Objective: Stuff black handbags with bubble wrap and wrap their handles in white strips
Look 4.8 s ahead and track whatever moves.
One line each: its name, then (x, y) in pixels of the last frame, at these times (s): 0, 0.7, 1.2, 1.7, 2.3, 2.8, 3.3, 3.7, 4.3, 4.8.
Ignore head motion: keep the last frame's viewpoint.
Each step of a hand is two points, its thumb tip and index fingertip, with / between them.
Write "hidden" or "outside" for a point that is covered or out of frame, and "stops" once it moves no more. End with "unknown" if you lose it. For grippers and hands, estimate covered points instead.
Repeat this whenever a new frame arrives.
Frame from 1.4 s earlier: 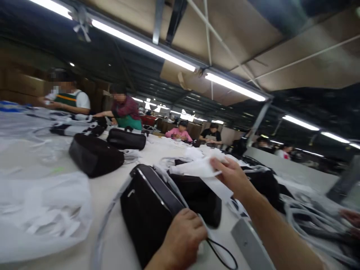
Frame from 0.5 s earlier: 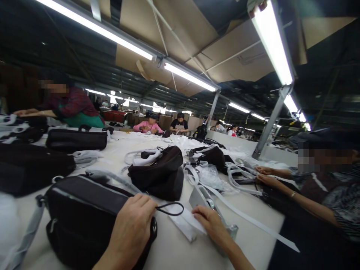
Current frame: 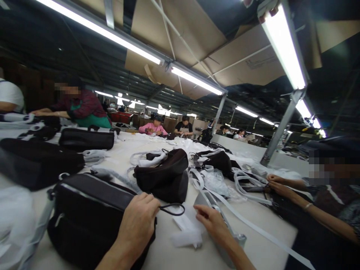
white wrapping strip: hidden (196, 222) (191, 214) (198, 204) (185, 221) (187, 215) (188, 219) (180, 215) (172, 210) (172, 210)
left hand: (153, 206)/(157, 217) (154, 206)/(157, 216) (154, 206)/(157, 215) (153, 207)/(158, 215) (165, 214)/(176, 209) (167, 216)/(174, 223) (169, 215)/(175, 223) (168, 216)/(175, 222) (137, 223)/(158, 199) (155, 217)/(156, 216)
right hand: (198, 215)/(192, 210) (194, 215)/(193, 219) (192, 218)/(190, 214) (189, 214)/(184, 200) (185, 215)/(176, 218) (197, 219)/(190, 219) (200, 219)/(192, 214) (192, 221)/(183, 214) (179, 209)/(173, 213) (179, 210)/(175, 213)

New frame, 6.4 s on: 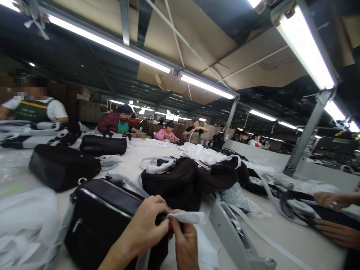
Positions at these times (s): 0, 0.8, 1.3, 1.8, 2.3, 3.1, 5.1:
black handbag with silver zipper: (112, 224) (110, 220) (108, 219) (108, 221) stops
white wrapping strip: (187, 218) (172, 212) (175, 216) (176, 223) (181, 210) (178, 201) (177, 206)
left hand: (164, 218)/(170, 222) (162, 213)/(166, 216) (158, 223)/(169, 216) (164, 227)/(167, 226) (163, 215)/(163, 219) (159, 214)/(162, 217) (161, 210)/(161, 220)
right hand: (171, 215)/(169, 214) (176, 221)/(170, 214) (171, 216)/(175, 224) (176, 227)/(175, 232) (177, 224)/(176, 228) (165, 208)/(167, 208) unknown

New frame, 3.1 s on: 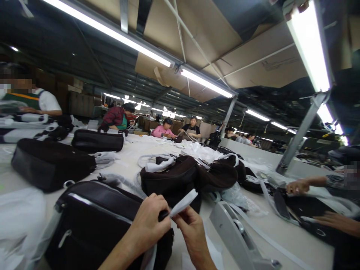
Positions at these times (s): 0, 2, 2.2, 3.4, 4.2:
black handbag with silver zipper: (104, 227) (102, 228) (93, 232) (97, 227) (100, 225)
white wrapping strip: (183, 203) (182, 208) (182, 207) (181, 211) (180, 211)
left hand: (164, 218)/(167, 222) (165, 213)/(165, 224) (164, 214)/(165, 223) (163, 215)/(158, 226) (160, 218)/(165, 211)

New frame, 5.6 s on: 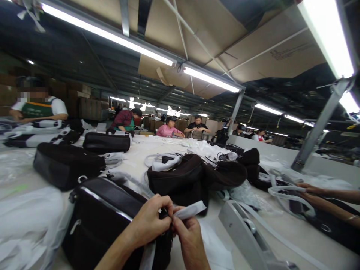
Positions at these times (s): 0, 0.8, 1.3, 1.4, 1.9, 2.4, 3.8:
white wrapping strip: (190, 211) (190, 219) (190, 224) (190, 225) (189, 217) (186, 216) (183, 209)
left hand: (167, 219)/(170, 218) (167, 214)/(168, 224) (164, 214)/(162, 221) (163, 212)/(162, 220) (163, 213)/(165, 216) (157, 225)/(165, 217) (161, 219)/(165, 214)
right hand: (171, 215)/(170, 213) (170, 218)/(172, 226) (169, 221)/(170, 226) (168, 219)/(169, 226) (169, 216)/(170, 214) (164, 220)/(167, 218) (160, 213)/(170, 208)

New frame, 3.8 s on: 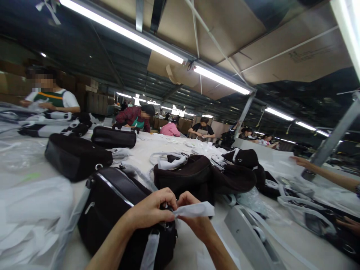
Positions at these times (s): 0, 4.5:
left hand: (172, 219)/(176, 214) (80, 255)/(105, 198)
right hand: (170, 213)/(180, 208) (191, 247)/(177, 241)

